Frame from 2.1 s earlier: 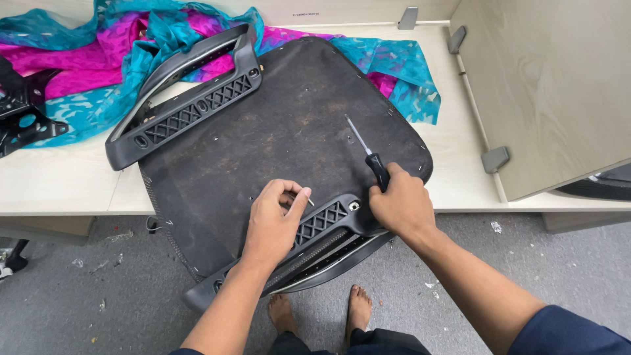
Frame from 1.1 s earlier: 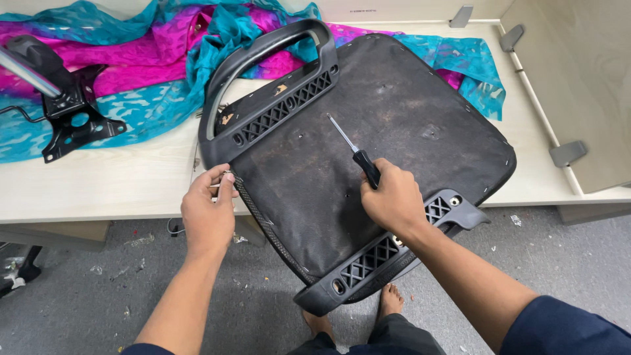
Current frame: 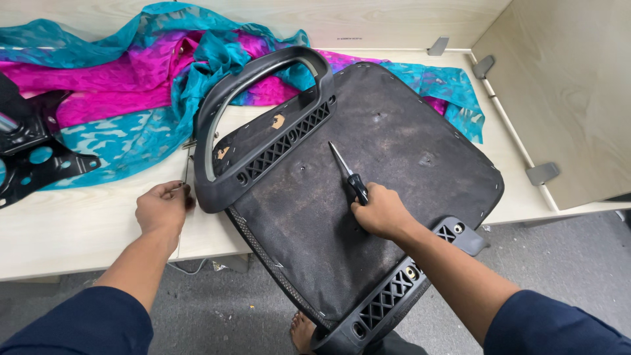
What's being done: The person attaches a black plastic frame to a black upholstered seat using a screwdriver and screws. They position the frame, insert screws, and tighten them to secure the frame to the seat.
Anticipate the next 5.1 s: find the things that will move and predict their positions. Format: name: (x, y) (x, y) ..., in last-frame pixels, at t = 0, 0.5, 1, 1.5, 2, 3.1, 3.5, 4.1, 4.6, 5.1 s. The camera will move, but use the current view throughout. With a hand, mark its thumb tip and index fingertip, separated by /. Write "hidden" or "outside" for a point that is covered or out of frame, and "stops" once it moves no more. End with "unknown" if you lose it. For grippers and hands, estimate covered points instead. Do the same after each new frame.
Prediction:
black upholstered seat: (357, 187) (355, 187) (348, 185) (351, 183) (330, 182) stops
black plastic armrest frame: (406, 281) (404, 280) (397, 280) (398, 283) (398, 283) (482, 316) (510, 295) (553, 236) (561, 197) (548, 158)
black-handled screwdriver: (353, 178) (351, 179) (373, 180) (435, 200) (461, 229) (557, 255) (585, 219) (628, 140) (623, 101) (606, 95)
left hand: (186, 188)/(181, 185) (190, 198)/(181, 189) (228, 226)/(214, 213) (299, 245)/(271, 229) (421, 311)/(381, 249) (495, 330)/(458, 286) (550, 316)/(502, 274) (560, 263)/(558, 235) (582, 214)/(573, 187) (564, 162)/(557, 150)
right hand: (356, 204)/(365, 206) (353, 206)/(362, 207) (371, 210)/(380, 211) (428, 230)/(436, 233) (440, 257)/(453, 258) (507, 275)/(517, 270) (531, 252)/(556, 252) (572, 183)/(594, 179) (575, 161)/(599, 145) (569, 147)/(587, 132)

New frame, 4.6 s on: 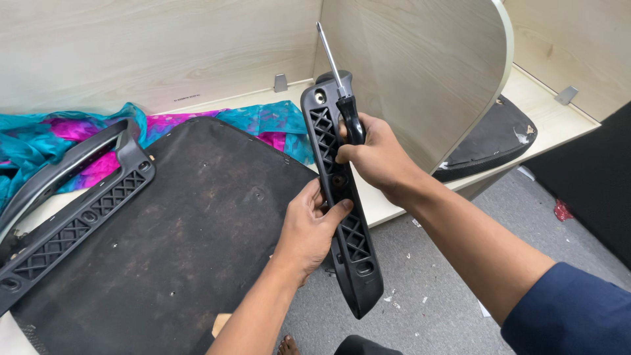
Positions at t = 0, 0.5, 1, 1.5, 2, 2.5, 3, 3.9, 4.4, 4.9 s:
black upholstered seat: (173, 247) (173, 247) (173, 247) (173, 247) (173, 247) (173, 247) (173, 247) (217, 237) (223, 235) (226, 222)
black plastic armrest frame: (341, 192) (333, 160) (343, 117) (351, 98) (356, 95) (356, 91) (358, 103) stops
black-handled screwdriver: (345, 102) (351, 97) (352, 80) (373, 88) (371, 110) (370, 104) (318, 147) (326, 238) (327, 252) (335, 209)
left hand: (350, 204)/(346, 181) (340, 160)/(338, 150) (350, 110)/(349, 102) (366, 85)/(364, 85) (373, 94)/(364, 89) (369, 103)/(373, 110) (320, 154)/(322, 140) (138, 275)/(103, 269) (125, 304)/(126, 335) (148, 295)/(161, 320)
right hand: (340, 159)/(346, 141) (344, 146)/(350, 130) (363, 120)/(349, 105) (380, 114)/(378, 107) (388, 137)/(386, 123) (386, 126)/(384, 115) (334, 169)/(332, 153) (289, 265)/(307, 282) (288, 264)/(293, 267) (302, 224)/(306, 227)

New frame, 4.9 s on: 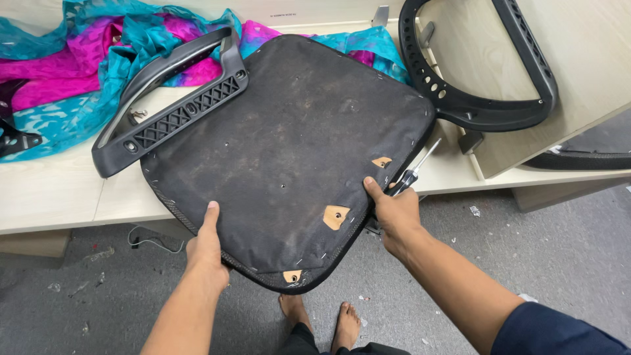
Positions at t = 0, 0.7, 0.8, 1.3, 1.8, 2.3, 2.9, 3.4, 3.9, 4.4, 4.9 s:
black upholstered seat: (291, 158) (283, 161) (283, 163) (290, 164) (279, 162) (283, 164) (285, 162) (280, 157) (282, 145) (291, 146) (278, 152)
black plastic armrest frame: (478, 59) (478, 59) (478, 59) (478, 59) (385, 102) (370, 61) stops
black plastic armrest frame: (173, 101) (173, 101) (173, 101) (173, 101) (162, 97) (171, 99) (172, 105) (164, 107) (155, 86) (168, 85) (204, 121)
black-handled screwdriver: (408, 177) (401, 189) (402, 190) (417, 209) (449, 203) (406, 223) (400, 227) (411, 219) (424, 191) (420, 189) (404, 226)
left hand: (212, 202)/(217, 227) (212, 210)/(169, 219) (205, 204)/(152, 205) (194, 150)/(158, 119) (206, 148)/(175, 114) (191, 140)/(161, 120) (197, 138)/(184, 149) (193, 124)/(188, 141) (182, 76)/(184, 86) (216, 94)/(211, 98) (267, 146)/(257, 136)
right hand: (369, 182)/(369, 187) (386, 183)/(391, 197) (385, 185)/(383, 195) (379, 196)/(384, 208) (429, 171)/(417, 184) (376, 203)/(372, 218) (369, 216)/(365, 224) (378, 210)/(383, 219) (389, 185)/(394, 197) (384, 180)/(389, 194) (372, 212)/(372, 233)

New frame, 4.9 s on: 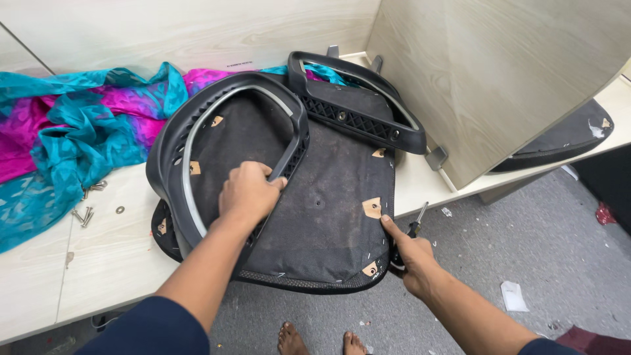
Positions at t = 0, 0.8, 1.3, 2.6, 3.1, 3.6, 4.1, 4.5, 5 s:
black upholstered seat: (286, 184) (289, 181) (304, 175) (343, 179) (357, 183) stops
black plastic armrest frame: (227, 168) (311, 195) stops
black-handled screwdriver: (414, 228) (411, 241) (445, 218) (468, 234) (471, 186) (338, 118) (204, 148) (183, 180) (168, 169)
left hand: (283, 181)/(269, 173) (172, 201)/(177, 211) (198, 226)/(205, 235) (264, 258)/(263, 252) (235, 252)/(233, 239) (185, 195)/(182, 190) (131, 194)/(133, 190) (102, 203)/(105, 199) (29, 186)/(52, 192)
right hand: (385, 221)/(385, 241) (383, 236)/(385, 251) (412, 214)/(421, 226) (447, 209)/(438, 220) (437, 199)/(446, 200) (325, 142)/(338, 146) (214, 162)/(219, 160) (179, 186)/(196, 181) (161, 174)/(175, 174)

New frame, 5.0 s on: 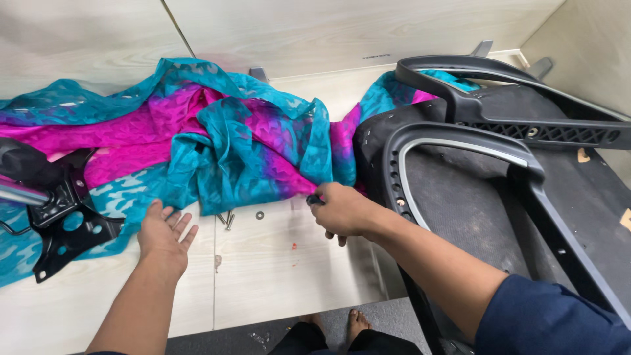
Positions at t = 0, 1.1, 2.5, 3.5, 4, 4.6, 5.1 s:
black upholstered seat: (513, 222) (513, 222) (513, 222) (488, 228) (471, 226) (460, 217) (465, 221)
black plastic armrest frame: (498, 242) (498, 242) (498, 242) (473, 249) (460, 250) (425, 240) (426, 245)
black-handled screwdriver: (314, 200) (296, 152) (332, 222) (577, 215) outside outside outside
teal and magenta cloth: (212, 143) (213, 131) (230, 133) (230, 133) (230, 133) (317, 105) (452, 144)
bunch of silver screws: (226, 219) (226, 219) (241, 225) (233, 231) stops
left hand: (157, 203)/(171, 205) (193, 183)/(181, 187) (255, 234)/(254, 210) (341, 194)/(352, 198) (329, 167)/(335, 174) (337, 101)/(336, 116) (370, 114)/(351, 140)
right hand: (314, 209)/(316, 204) (293, 158)/(306, 147) (330, 237)/(338, 239) (564, 238)/(581, 241) outside outside outside

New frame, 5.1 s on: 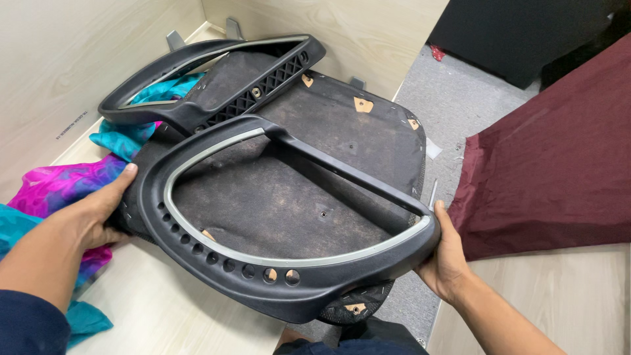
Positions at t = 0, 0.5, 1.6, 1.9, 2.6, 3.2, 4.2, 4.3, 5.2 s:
black upholstered seat: (286, 179) (284, 179) (277, 174) (275, 175) (276, 160) (278, 153) stops
black plastic armrest frame: (284, 217) (291, 211) (301, 206) (300, 206) (297, 187) (303, 183) (325, 202) (332, 203) (332, 212)
black-handled screwdriver: (433, 204) (432, 182) (419, 126) (418, 150) (410, 104) (429, 107) (448, 134) (453, 137) (436, 140)
left hand: (134, 163)/(147, 195) (134, 186)/(128, 212) (157, 268)/(170, 290) (158, 272)/(171, 296) (186, 281)/(195, 294) (221, 246)/(206, 255) (268, 316)/(252, 308) (277, 319)/(259, 311) (323, 266)/(313, 267)
right hand: (444, 203)/(409, 219) (440, 182)/(419, 205) (428, 117)/(394, 138) (426, 123)/(394, 139) (417, 99)/(393, 118) (414, 93)/(408, 122) (414, 150)/(421, 153) (420, 152)/(427, 151) (423, 171)/(418, 159)

